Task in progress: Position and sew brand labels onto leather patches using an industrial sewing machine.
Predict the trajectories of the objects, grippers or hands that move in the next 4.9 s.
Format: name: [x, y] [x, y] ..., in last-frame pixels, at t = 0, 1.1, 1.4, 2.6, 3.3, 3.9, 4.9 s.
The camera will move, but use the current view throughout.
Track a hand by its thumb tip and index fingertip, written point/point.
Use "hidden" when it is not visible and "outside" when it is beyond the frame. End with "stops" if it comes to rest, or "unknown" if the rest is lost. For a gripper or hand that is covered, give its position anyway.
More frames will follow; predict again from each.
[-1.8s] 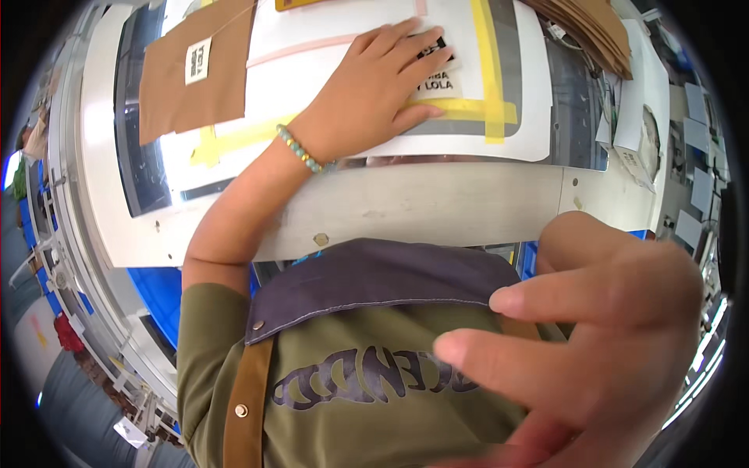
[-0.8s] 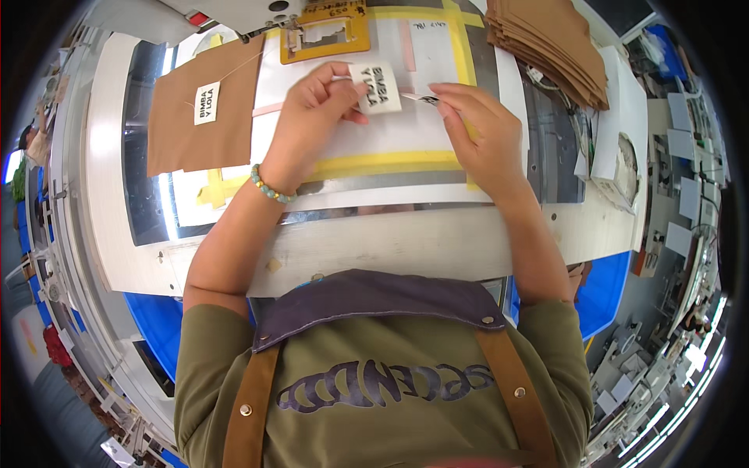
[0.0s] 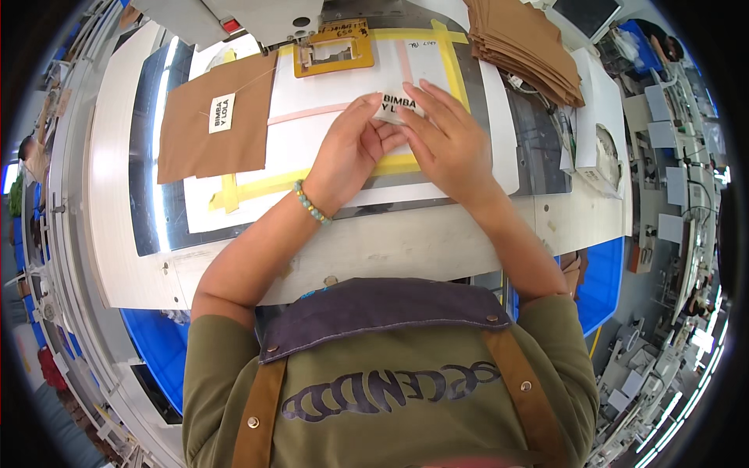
white brand label with black reverse: [398, 108] [360, 126] [366, 130] [380, 131] [347, 136] [286, 125] [298, 111]
thick bundle of brand labels: hidden [594, 138] [593, 137] [494, 102] [394, 135] [365, 143] [339, 144]
left hand: [374, 101]/[396, 101] [357, 124]/[368, 111] [365, 124]/[387, 105] [382, 116]/[409, 105] [380, 153]/[373, 118] [309, 107]/[328, 99] [249, 75]/[314, 60]
right hand: [410, 127]/[405, 113] [587, 147]/[599, 152] [587, 148]/[595, 144] [509, 120]/[517, 113] [409, 171]/[402, 159] [378, 164]/[364, 117] [330, 111]/[315, 102]

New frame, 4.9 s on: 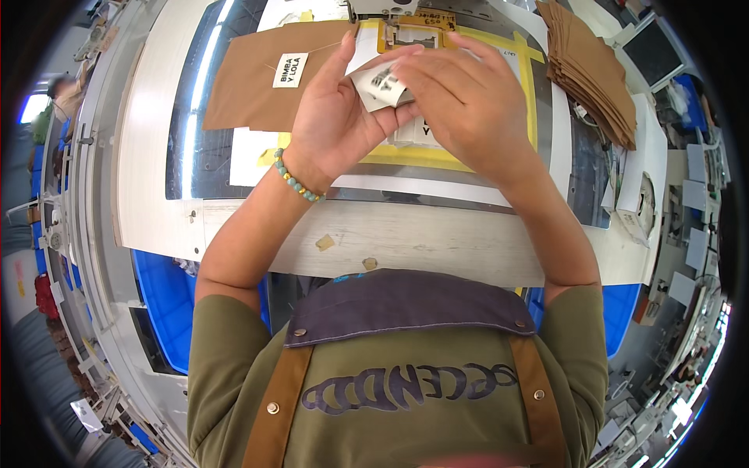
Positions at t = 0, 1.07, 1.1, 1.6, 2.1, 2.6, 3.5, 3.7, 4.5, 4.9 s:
thick bundle of brand labels: [417, 129] [426, 126] [426, 127] [430, 120] [490, 100] [657, 210] hidden hidden hidden hidden
left hand: [336, 37]/[410, 40] [410, 156]/[424, 81] [410, 154]/[424, 82] [415, 154]/[419, 86] [393, 148]/[400, 99] [374, 131]/[378, 89] [282, 143]/[280, 117] [286, 152]/[282, 130] [292, 146]/[294, 128] [305, 98]/[300, 61]
right hand: [414, 94]/[401, 81] [434, 154]/[439, 121] [433, 153]/[440, 123] [430, 146]/[453, 123] [478, 128]/[505, 117] [655, 210]/[664, 225] [635, 212]/[639, 212] [549, 218]/[560, 214] [582, 194]/[585, 185] [595, 72]/[595, 56]

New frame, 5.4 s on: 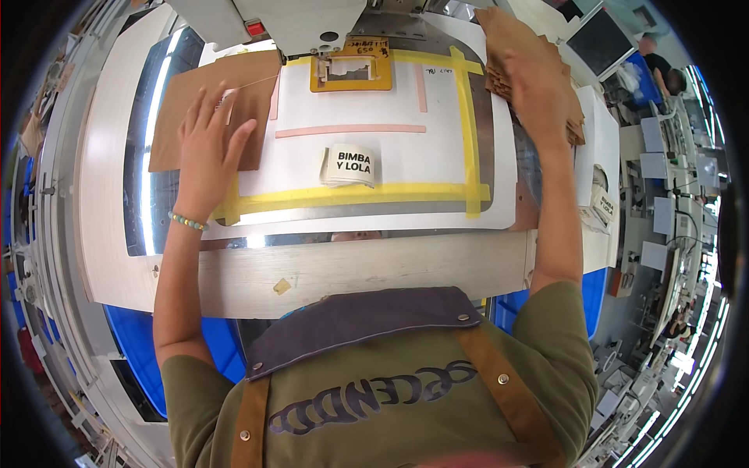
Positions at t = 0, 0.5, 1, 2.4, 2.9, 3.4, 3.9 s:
brown leather patch: [515, 64] [431, 72] [357, 75] [347, 94] [348, 92] stops
left hand: [247, 125]/[233, 90] [241, 96]/[232, 68] [289, 149]/[307, 112] [295, 160]/[300, 121] [278, 156]/[285, 121] [284, 158]/[292, 115] [279, 161]/[280, 108]
right hand: [517, 72]/[512, 64] [411, 122]/[396, 113] [421, 144]/[413, 112] [417, 153]/[409, 110] [433, 132]/[431, 95] [417, 151]/[406, 115] [423, 146]/[407, 114]

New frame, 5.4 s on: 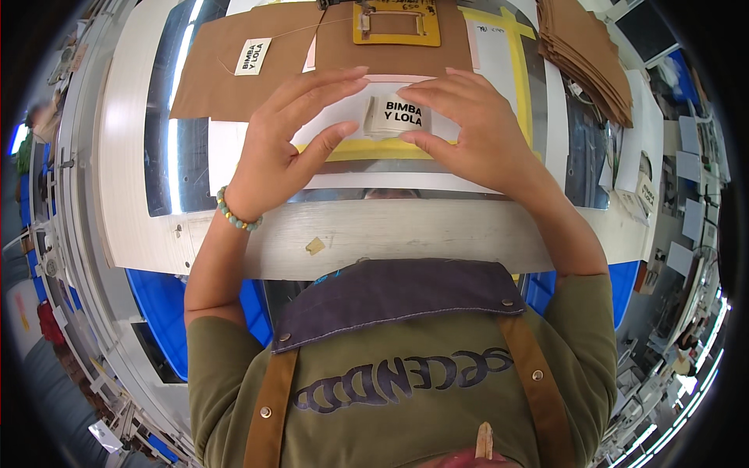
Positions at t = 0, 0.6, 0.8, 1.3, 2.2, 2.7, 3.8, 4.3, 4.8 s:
white BIMBA Y LOLA label: [403, 113] [402, 109] [374, 99] [369, 108] [414, 118] [398, 51] [394, 25] stops
left hand: [351, 125]/[363, 84] [388, 108]/[398, 80] [366, 96]/[373, 72] [357, 105]/[366, 80] [394, 112]/[406, 99] [359, 68]/[364, 45] [381, 65]/[386, 32] [361, 61]/[359, 27] [350, 63]/[347, 25]
right hand: [408, 137]/[405, 94] [418, 140]/[407, 97] [529, 291]/[416, 223] [542, 443]/[483, 439] [427, 153]/[422, 105] [409, 74]/[405, 54] [426, 53]/[420, 33] [406, 55]/[390, 35] [403, 55]/[390, 35]

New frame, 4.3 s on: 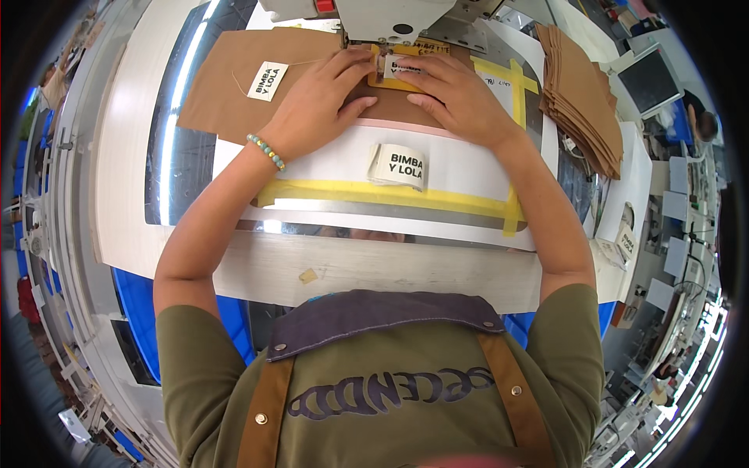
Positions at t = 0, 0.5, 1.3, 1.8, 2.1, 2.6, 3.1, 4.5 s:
white BIMBA Y LOLA label: [404, 70] [405, 67] [409, 59] [415, 54] [385, 68] stops
left hand: [370, 100]/[373, 65] [359, 99]/[361, 60] [334, 118]/[334, 78] [285, 298]/[287, 290] [298, 325]/[297, 319] [312, 347]/[310, 344] [286, 337]/[282, 335] [359, 97]/[376, 71]
right hand: [413, 99]/[401, 77] [410, 99]/[401, 77] [409, 83]/[400, 65] [422, 77]/[409, 59] [488, 45]/[475, 27] [483, 46]/[464, 31] outside [567, 115]/[575, 97]

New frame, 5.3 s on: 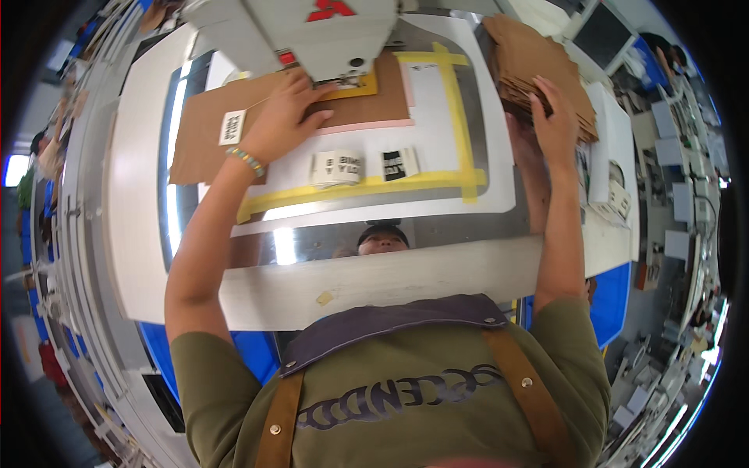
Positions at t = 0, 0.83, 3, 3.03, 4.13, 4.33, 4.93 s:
brown leather patch: [536, 68] [534, 62] [412, 94] [408, 94] [376, 108] stops
left hand: [325, 116]/[325, 90] [306, 138]/[314, 100] [140, 434]/[105, 431] [140, 434]/[105, 431] [320, 175]/[326, 132] [321, 175]/[325, 133] [318, 179]/[322, 142]
right hand: [535, 95]/[536, 82] [541, 82]/[540, 78] [435, 132]/[419, 125] [435, 130]/[419, 124] [452, 144]/[435, 116] [450, 156]/[432, 127] unknown

